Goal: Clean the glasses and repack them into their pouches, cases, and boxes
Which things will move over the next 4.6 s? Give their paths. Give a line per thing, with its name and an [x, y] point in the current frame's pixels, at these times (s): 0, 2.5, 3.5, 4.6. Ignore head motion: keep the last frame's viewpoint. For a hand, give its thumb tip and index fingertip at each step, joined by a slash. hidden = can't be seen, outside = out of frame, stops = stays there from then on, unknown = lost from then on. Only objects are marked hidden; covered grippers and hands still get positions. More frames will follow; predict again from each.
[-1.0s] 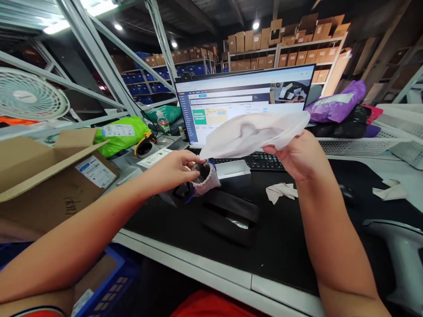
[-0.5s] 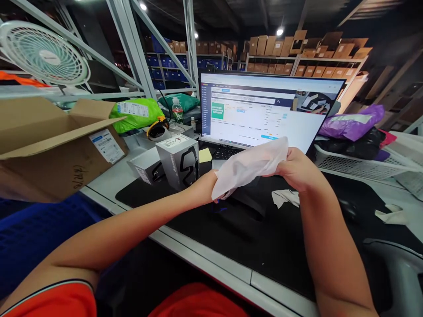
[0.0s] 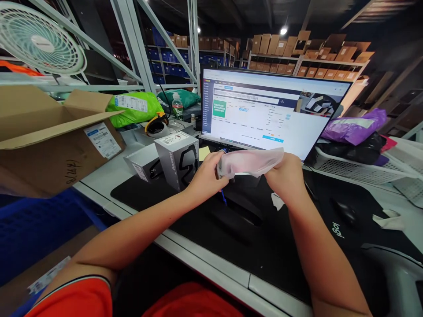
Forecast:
white translucent wrapping sheet: [251, 162] [243, 179] [245, 192] hidden
grey pouch with blue drawstring: [221, 170] [231, 176] [245, 187] [259, 183]
left hand: [224, 176]/[225, 153] [233, 192]/[228, 183] [240, 212]/[232, 213] [235, 198]/[230, 207]
right hand: [267, 167]/[266, 172] [238, 182]/[238, 182] [260, 187]/[258, 189] [308, 135]/[310, 127]

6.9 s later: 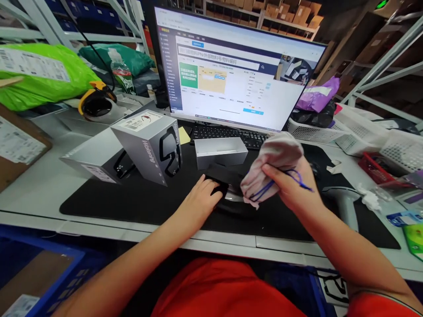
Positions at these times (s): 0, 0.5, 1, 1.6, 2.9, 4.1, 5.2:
grey pouch with blue drawstring: [271, 166] [238, 170] [221, 201] [223, 182] hidden hidden hidden
black zippered glasses case: [229, 193] [228, 206] [225, 205] [224, 187] [219, 145] [197, 155] [251, 177]
left hand: [212, 202]/[221, 198] [218, 214]/[227, 211] [216, 214]/[215, 205] [210, 192]/[213, 195] [236, 171]/[225, 146] [204, 159]/[197, 142] [246, 204]/[241, 176]
right hand: [263, 166]/[270, 155] [233, 180]/[239, 155] [229, 212]/[210, 193] [240, 219]/[227, 179] [239, 162]/[241, 128] [228, 194]/[228, 203] [272, 139]/[271, 161]

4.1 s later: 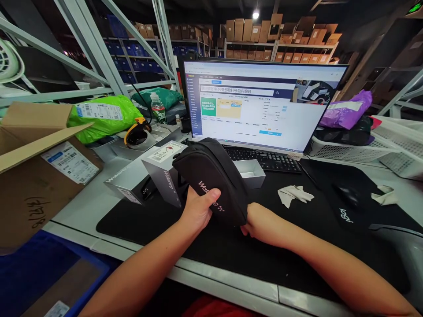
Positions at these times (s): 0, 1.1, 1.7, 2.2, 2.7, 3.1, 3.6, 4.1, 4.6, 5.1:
black zippered glasses case: [213, 182] [269, 211] [269, 200] [315, 165] [302, 171] [291, 176] [314, 167] [308, 165] [301, 165] [268, 183]
silver inner box tray: [249, 173] [249, 173] [249, 173] [242, 173] [236, 198] [235, 214] [249, 212] [246, 215] [244, 217] [234, 222]
left hand: [218, 191]/[213, 170] [265, 243]/[259, 206] [271, 229]/[261, 195] [222, 191]/[226, 187] [227, 220]/[232, 221] [229, 237]/[235, 240] [247, 219]/[251, 221] [233, 213]/[242, 214] [244, 199]/[242, 209] [229, 237]/[217, 190]
right hand: [245, 225]/[245, 236] [291, 172]/[292, 195] [284, 200]/[274, 162] [334, 156]/[333, 132] unknown

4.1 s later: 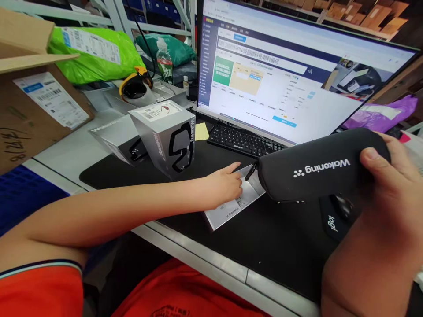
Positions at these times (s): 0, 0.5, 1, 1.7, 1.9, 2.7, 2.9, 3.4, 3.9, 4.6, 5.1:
black zippered glasses case: [321, 166] [311, 164] [268, 175] [228, 193] [226, 191] [222, 190] [251, 165] [269, 150] [250, 170] [270, 173] hidden
silver inner box tray: [235, 201] [232, 202] [220, 206] [227, 199] [224, 200] [219, 200] [242, 174] [260, 150] [249, 174] [271, 181] hidden
silver box sleeve with glasses print: [165, 138] [165, 138] [165, 138] [165, 138] [165, 138] [187, 112] [192, 105] [199, 125] [205, 137] [216, 148] [238, 165]
left hand: [222, 195]/[230, 198] [236, 184]/[232, 193] [211, 218]/[210, 169] [205, 220]/[212, 192] [199, 204]/[213, 191] unknown
right hand: [360, 150]/[363, 134] [342, 147]/[346, 135] [290, 155]/[292, 145] [253, 192]/[263, 191] [240, 205]/[252, 194] [231, 210]/[245, 208] [255, 197]/[275, 199] [264, 176]/[285, 184] [252, 191]/[263, 192] [324, 149]/[310, 146] [287, 165]/[286, 149]

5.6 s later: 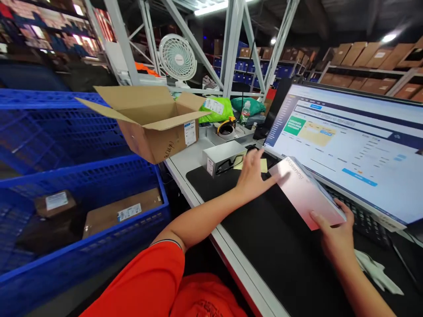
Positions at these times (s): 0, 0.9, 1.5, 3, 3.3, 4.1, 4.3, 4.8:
silver box sleeve with glasses print: [305, 192] [253, 174] hidden [249, 162] stops
silver box sleeve with glasses print: [223, 158] [200, 140] [226, 163] [264, 212] [261, 206] [230, 178] [217, 158] [225, 163]
silver inner box tray: hidden hidden hidden [326, 262] [325, 261] [302, 237] [299, 234] [295, 232]
left hand: [279, 173]/[263, 151] [181, 150]/[175, 142] [201, 164]/[206, 161] [252, 188]/[253, 188] [249, 181]/[250, 180] [217, 155]/[216, 160] [201, 139]/[201, 145] [227, 175]/[229, 133]
right hand: [310, 210]/[334, 198] [259, 191]/[274, 178] [279, 168]/[275, 164] [343, 269]/[345, 290] [346, 274]/[350, 295] [332, 258]/[322, 264] [327, 255]/[321, 264] [316, 264]/[320, 221]

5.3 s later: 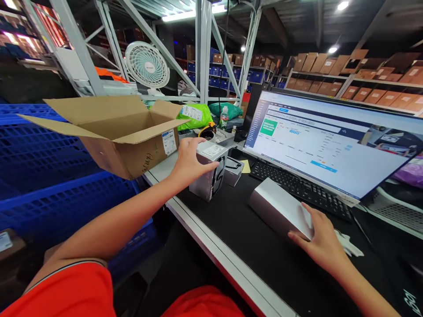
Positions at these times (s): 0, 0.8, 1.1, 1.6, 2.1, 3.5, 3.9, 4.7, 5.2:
silver box sleeve with glasses print: [210, 170] [214, 169] [217, 173] [222, 172] [222, 172] [222, 172] [218, 174] [219, 166] [219, 166]
silver inner box tray: [281, 211] [273, 229] [274, 231] [260, 239] [268, 235] [294, 187] stops
black zippered glasses case: hidden hidden [285, 201] [285, 201] [285, 201] [340, 185] [310, 196] [280, 214] [317, 219]
left hand: [217, 164]/[207, 142] [211, 169]/[206, 149] [224, 172]/[210, 156] [240, 233]/[247, 208] [240, 236]/[234, 246] [276, 212]/[280, 196] [216, 190]/[197, 157] [231, 188]/[205, 168] [289, 224]/[311, 196]
right hand: [292, 229]/[302, 205] [281, 269]/[264, 255] [283, 282]/[262, 274] [289, 289]/[267, 278] [316, 208]/[312, 195] [357, 207]/[334, 189] [333, 205]/[306, 195] [296, 222]/[283, 207] [323, 212]/[301, 204]

